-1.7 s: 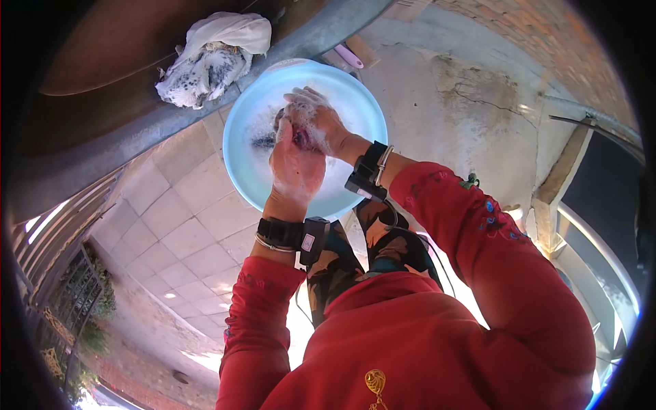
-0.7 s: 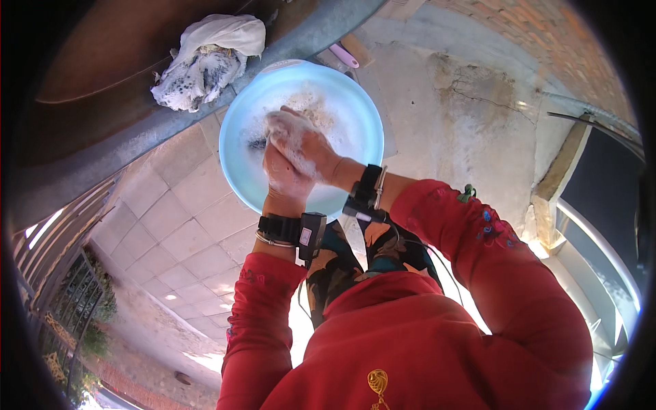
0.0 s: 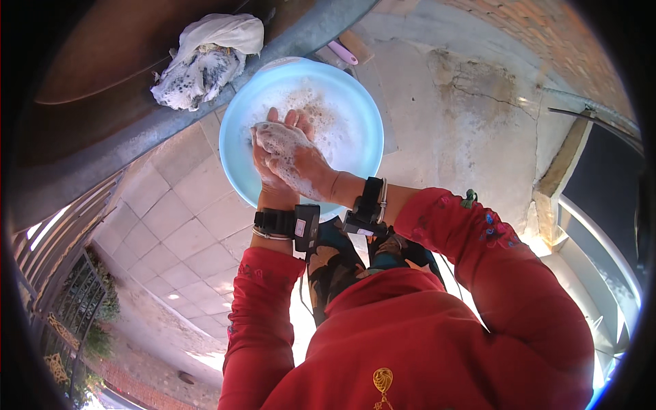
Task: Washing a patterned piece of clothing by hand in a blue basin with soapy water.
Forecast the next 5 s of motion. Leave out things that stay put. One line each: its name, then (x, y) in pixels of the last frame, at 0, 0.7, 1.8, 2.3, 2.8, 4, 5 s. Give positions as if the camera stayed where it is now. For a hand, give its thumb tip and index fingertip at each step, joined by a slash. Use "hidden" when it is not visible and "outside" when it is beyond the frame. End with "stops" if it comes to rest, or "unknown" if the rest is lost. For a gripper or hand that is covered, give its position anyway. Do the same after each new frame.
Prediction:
red floral patterned garment: (277, 141) (289, 141) (302, 123) (283, 128) (295, 121) (319, 154) (279, 180)
left hand: (258, 136)/(280, 111) (271, 122)/(292, 102) (281, 117)/(301, 96) (262, 124)/(287, 107) (282, 126)/(309, 111) (290, 131)/(301, 128) (221, 185)/(242, 167)
right hand: (272, 146)/(271, 125) (287, 139)/(269, 120) (292, 115)/(283, 115) (275, 144)/(266, 124) (288, 133)/(282, 123) (316, 170)/(307, 133) (348, 144)/(328, 142)

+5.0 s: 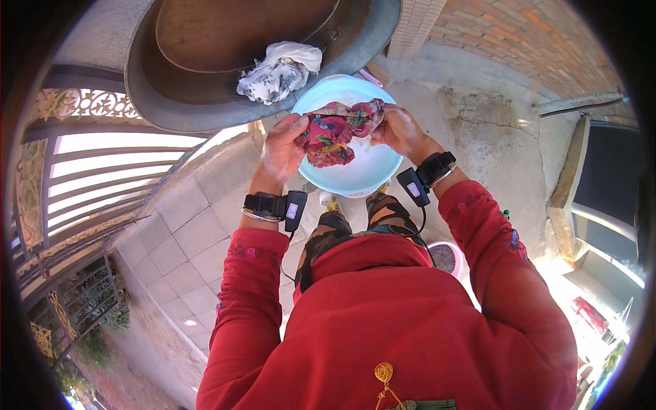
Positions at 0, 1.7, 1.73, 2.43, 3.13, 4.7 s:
red floral patterned garment: (336, 130) (322, 133) (322, 133) (334, 137) (350, 142) (351, 133)
left hand: (303, 118)/(316, 113) (274, 126)/(288, 104) (280, 126)/(294, 103) (313, 137)/(314, 133) (353, 166)/(357, 151) (340, 126)/(352, 119)
right hand: (378, 115)/(367, 112) (370, 139)/(369, 131) (367, 140)/(367, 128) (352, 155)/(345, 147) (367, 164)/(364, 158) (346, 140)/(341, 135)

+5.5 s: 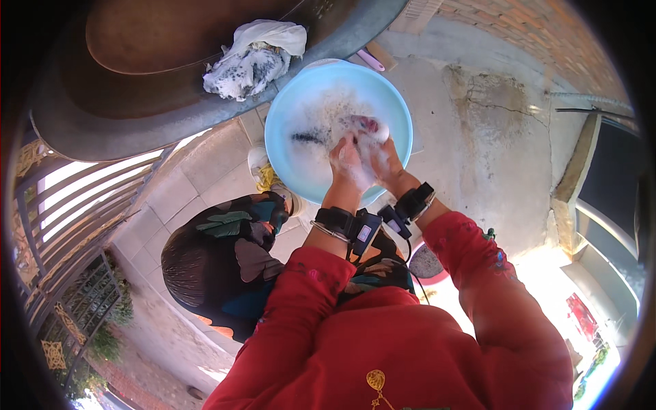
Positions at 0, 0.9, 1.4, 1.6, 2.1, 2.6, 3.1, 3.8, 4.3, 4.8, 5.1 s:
red floral patterned garment: (364, 128) (346, 148) (361, 126) (354, 131) (355, 134) (361, 137) (366, 134) (366, 125) (359, 132) (341, 142) (358, 130)
left hand: (347, 130)/(361, 127) (320, 129)/(339, 123) (345, 122)/(363, 113) (344, 121)/(358, 113) (343, 111)/(366, 105) (342, 132)/(358, 120) (342, 128)/(359, 115) (343, 123)/(358, 111) (347, 122)/(359, 112) (328, 124)/(344, 112) (341, 118)/(356, 107)
right hand: (360, 132)/(356, 120) (361, 151)/(335, 128) (352, 127)/(349, 113) (357, 137)/(349, 122) (352, 136)/(351, 118) (357, 142)/(351, 120) (354, 117)/(349, 105) (349, 121)/(346, 105) (348, 132)/(343, 117) (335, 154)/(332, 124) (346, 134)/(339, 109)

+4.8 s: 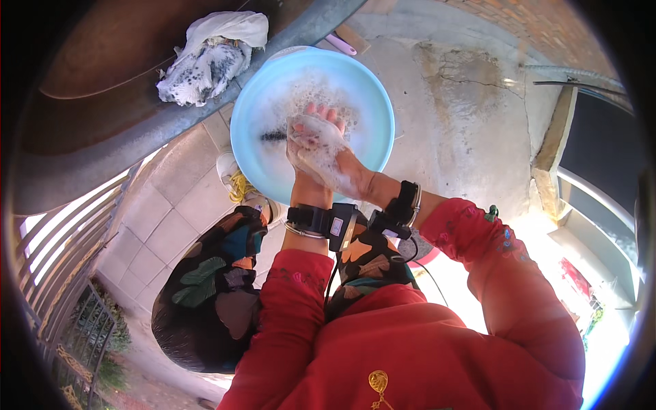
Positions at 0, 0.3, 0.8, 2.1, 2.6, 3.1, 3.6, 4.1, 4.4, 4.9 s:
red floral patterned garment: (313, 140) (330, 125) (310, 140) (318, 130) (336, 125) (333, 123) (378, 104) (365, 105) (370, 95) (349, 82)
left hand: (296, 122)/(314, 106) (311, 114)/(326, 99) (304, 122)/(314, 104) (295, 117)/(313, 101) (314, 117)/(326, 102) (319, 119)/(338, 105) (385, 111)/(361, 97) (358, 96)/(367, 84) (352, 100)/(356, 82) (307, 101)/(307, 93)
right hand: (308, 154)/(301, 121) (317, 129)/(307, 103) (306, 140)/(303, 115) (307, 126)/(301, 109) (314, 116)/(305, 98) (320, 137)/(315, 117) (355, 121)/(352, 100) (371, 67)/(345, 74) (395, 62)/(364, 68) (409, 83)/(380, 72)

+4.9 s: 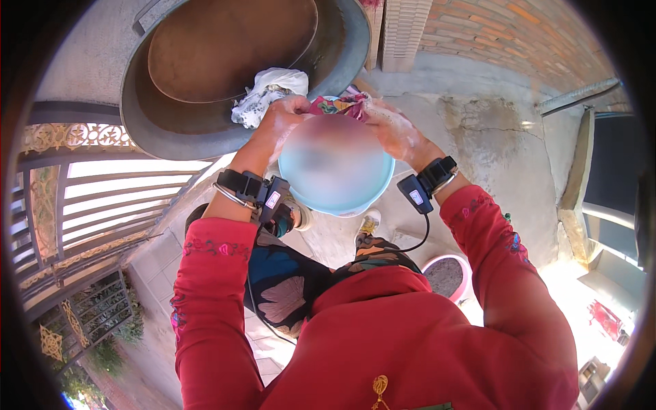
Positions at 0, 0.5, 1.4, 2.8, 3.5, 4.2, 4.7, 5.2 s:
red floral patterned garment: (338, 110) (339, 123) (327, 118) (350, 117) (358, 121) (353, 119) (351, 121) (346, 125)
left hand: (316, 120)/(317, 117) (291, 100)/(299, 96) (268, 86)/(275, 85) (321, 95)/(318, 93) (342, 130)/(344, 128) (329, 112)/(330, 111) (323, 104)/(328, 100) (329, 94)/(333, 93)
right hand: (370, 105)/(358, 104) (366, 132)/(355, 122) (373, 143)/(371, 142) (370, 109)/(368, 107) (377, 99)/(372, 94) (385, 102)/(378, 100) (389, 100)/(379, 99) (359, 118)/(351, 114)

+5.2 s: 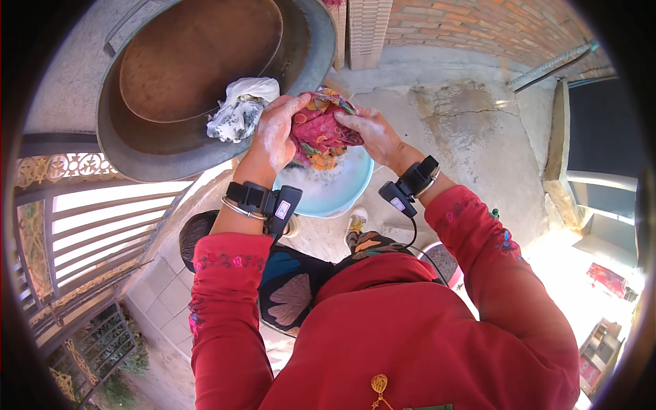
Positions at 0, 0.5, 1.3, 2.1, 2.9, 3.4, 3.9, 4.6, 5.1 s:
red floral patterned garment: (323, 128) (327, 132) (325, 129) (316, 126) (322, 111) (339, 106) (353, 100) (333, 115) (324, 113)
left hand: (303, 99)/(307, 97) (307, 110)/(316, 106) (304, 98)/(320, 99) (285, 88)/(304, 83) (307, 88)/(321, 82) (310, 125)/(307, 108) (283, 121)/(284, 116) (295, 97)/(308, 91) (299, 102)/(313, 81)
right hand: (335, 119)/(326, 116) (350, 100)/(330, 96) (341, 107)/(326, 98) (317, 129)/(308, 124) (338, 105)/(329, 103) (374, 69)/(359, 73) (423, 71)/(406, 71) (389, 100)/(388, 107) (355, 138)/(354, 142)

